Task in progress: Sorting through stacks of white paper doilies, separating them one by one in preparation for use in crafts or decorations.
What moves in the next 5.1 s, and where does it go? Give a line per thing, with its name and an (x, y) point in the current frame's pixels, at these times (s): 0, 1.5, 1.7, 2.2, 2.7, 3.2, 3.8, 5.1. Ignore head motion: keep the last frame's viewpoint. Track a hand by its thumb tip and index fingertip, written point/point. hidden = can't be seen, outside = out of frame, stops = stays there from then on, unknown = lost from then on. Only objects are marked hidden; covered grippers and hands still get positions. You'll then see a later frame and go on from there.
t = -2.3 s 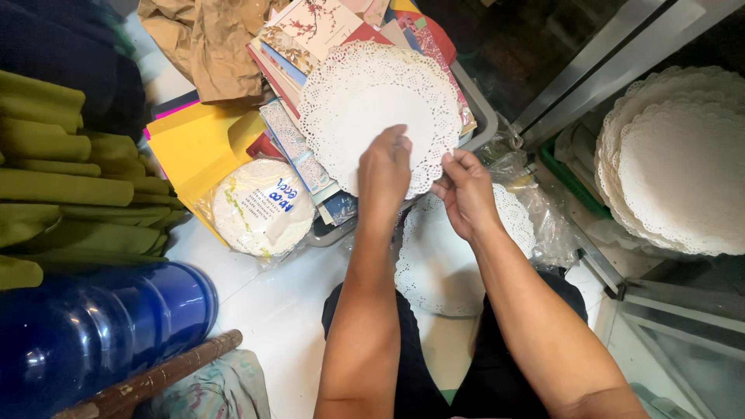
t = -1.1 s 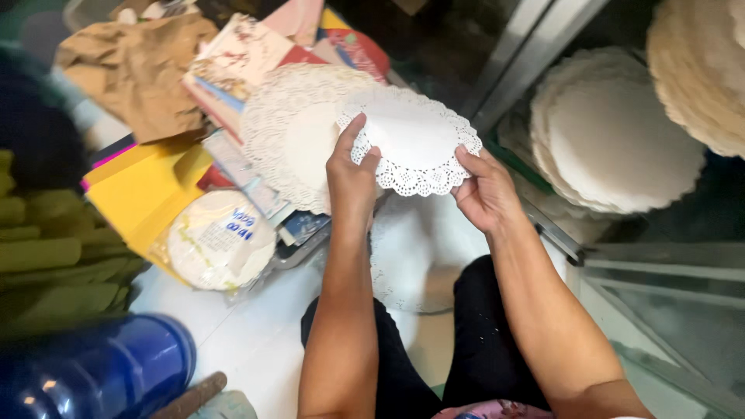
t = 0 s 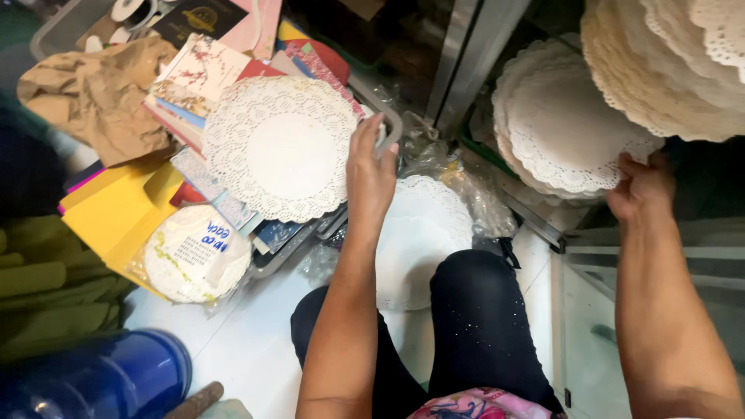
small white lace doily: (579, 130) (548, 132) stops
stack of cream lace doilies: (283, 149) (258, 139) (261, 138) (242, 122) (284, 142) (288, 145) (293, 142) (280, 145)
left hand: (389, 148)/(381, 117) (294, 149)/(267, 139) (276, 158)/(267, 153) (227, 145)/(217, 132) (223, 166)/(202, 171) (220, 178)/(185, 167) (227, 178)/(196, 156) (337, 172)/(303, 142)
right hand: (618, 159)/(644, 141) (306, 197)/(292, 171) (304, 199)/(288, 180) (331, 158)/(327, 144) (352, 155)/(352, 148) (342, 173)/(351, 159) (342, 167)/(359, 147) (344, 159)/(335, 132)

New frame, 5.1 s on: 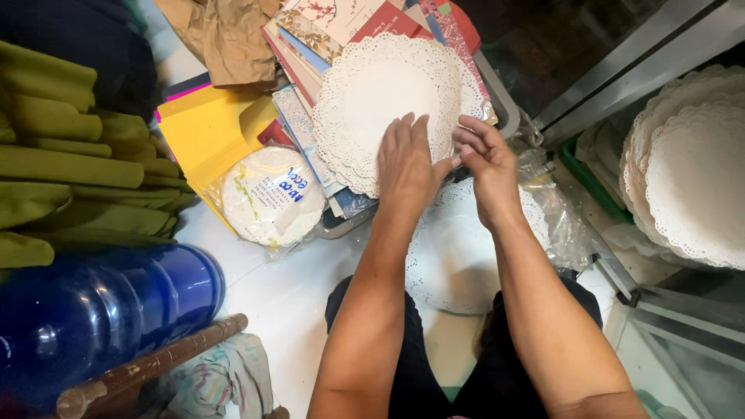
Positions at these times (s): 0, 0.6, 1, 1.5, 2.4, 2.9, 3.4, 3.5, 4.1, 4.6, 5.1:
left hand: (453, 161)/(426, 117) (365, 127)/(360, 113) (361, 131)/(344, 98) (436, 151)/(416, 123) (392, 135)/(392, 137) (394, 125)/(394, 125) (412, 133)/(427, 115) (428, 139)/(426, 115) (401, 131)/(403, 130) (389, 122)/(390, 120) (391, 124)/(394, 123)
right hand: (463, 148)/(463, 115) (477, 149)/(469, 130) (474, 153)/(464, 139) (455, 154)/(464, 121) (447, 148)/(434, 137) (456, 154)/(442, 146) (454, 151)/(442, 148) (455, 147)/(443, 149) (455, 148)/(450, 150) (460, 150)/(456, 150) (462, 150)/(456, 149)

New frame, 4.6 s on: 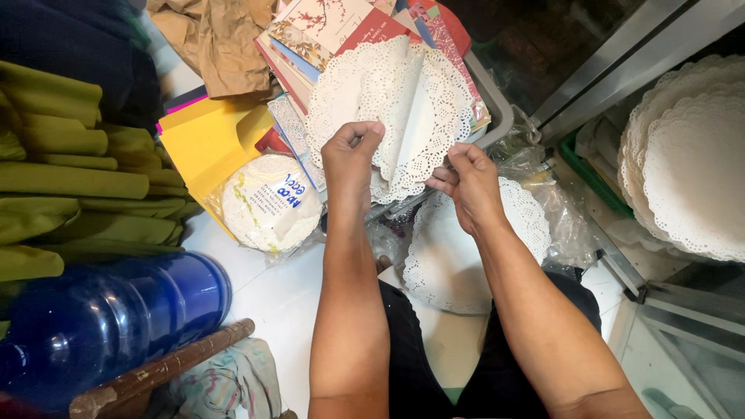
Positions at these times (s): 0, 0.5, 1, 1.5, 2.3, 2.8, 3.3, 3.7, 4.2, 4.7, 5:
stack of cream lace doilies: (390, 119) (391, 118) (391, 118) (393, 116) (393, 116) (393, 117) (392, 115) (376, 118) (363, 132) (352, 167) (352, 167)
left hand: (379, 126)/(380, 125) (381, 129)/(385, 128) (377, 125)/(381, 124) (368, 123)/(372, 121) (360, 123)/(361, 120) (360, 124)/(362, 118) (356, 125)/(355, 115) (431, 152)/(412, 121) (371, 151)/(344, 110) (250, 224)/(208, 218) (259, 211)/(236, 214)
right hand: (453, 151)/(449, 152) (456, 151)/(450, 150) (457, 151)/(451, 150) (458, 151)/(451, 151) (458, 152)/(469, 144) (454, 146)/(453, 148) (452, 146)/(451, 149) (452, 144)/(451, 144) (461, 141)/(459, 145) (480, 163)/(479, 154) (513, 187)/(509, 179)

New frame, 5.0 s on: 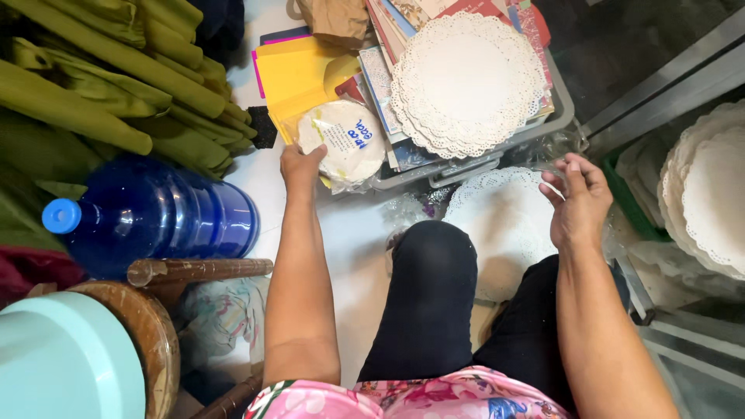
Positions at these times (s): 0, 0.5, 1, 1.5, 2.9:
plastic-wrapped doily pack with blue writing: (341, 141) (344, 113) (541, 120) (555, 130) (573, 173)
left hand: (330, 146)/(307, 144) (321, 141)/(306, 128) (487, 139)/(485, 127) (507, 147)/(503, 137) (501, 164)/(495, 155)
right hand: (574, 163)/(571, 157) (540, 187)/(532, 183) (623, 206)/(625, 195) (595, 197)/(607, 184) (606, 215)/(658, 184)

